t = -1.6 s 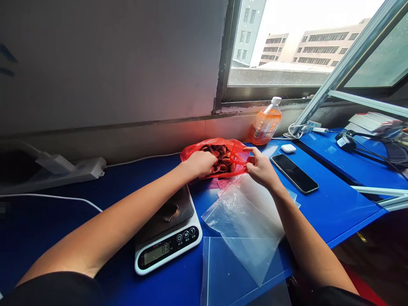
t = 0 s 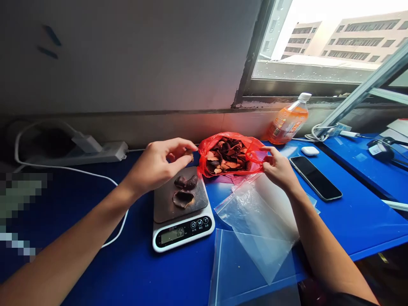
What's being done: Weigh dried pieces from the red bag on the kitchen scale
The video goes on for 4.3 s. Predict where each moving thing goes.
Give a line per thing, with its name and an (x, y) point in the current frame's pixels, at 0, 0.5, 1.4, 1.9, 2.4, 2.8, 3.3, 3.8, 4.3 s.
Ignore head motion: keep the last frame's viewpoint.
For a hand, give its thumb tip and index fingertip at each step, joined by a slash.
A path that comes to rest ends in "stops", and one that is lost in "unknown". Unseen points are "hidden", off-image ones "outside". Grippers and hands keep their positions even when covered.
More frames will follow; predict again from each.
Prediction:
small tan dried piece: hidden (159, 180) (169, 188) stops
clear zip bag: (255, 269) (255, 269) (255, 269) (255, 269) (255, 269) (250, 276) (224, 286) (221, 301) outside
left hand: (193, 157)/(196, 152) (162, 183)/(161, 173) (145, 179)/(150, 177) (146, 180)/(152, 178) (145, 181)/(151, 179) (132, 186)/(141, 183) (192, 247)/(194, 244) (195, 246)/(200, 242) (197, 278)/(191, 266)
right hand: (265, 166)/(258, 151) (266, 167)/(259, 152) (262, 169)/(258, 166) (238, 200)/(230, 201) (227, 226)/(222, 225) (227, 243)/(212, 246) (212, 235)/(204, 236) (213, 234)/(210, 240) (202, 269)/(196, 275)

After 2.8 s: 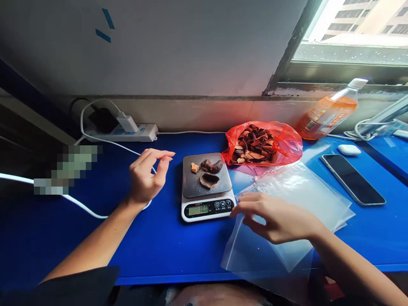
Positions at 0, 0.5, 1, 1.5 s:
clear zip bag: (268, 253) (245, 255) (242, 267) (232, 291)
left hand: (167, 159)/(174, 158) (218, 218)/(219, 216) (222, 217)/(225, 215) (223, 242)/(218, 232)
right hand: (249, 222)/(234, 221) (236, 212)/(229, 211) (239, 210)/(235, 214) (227, 237)/(221, 240)

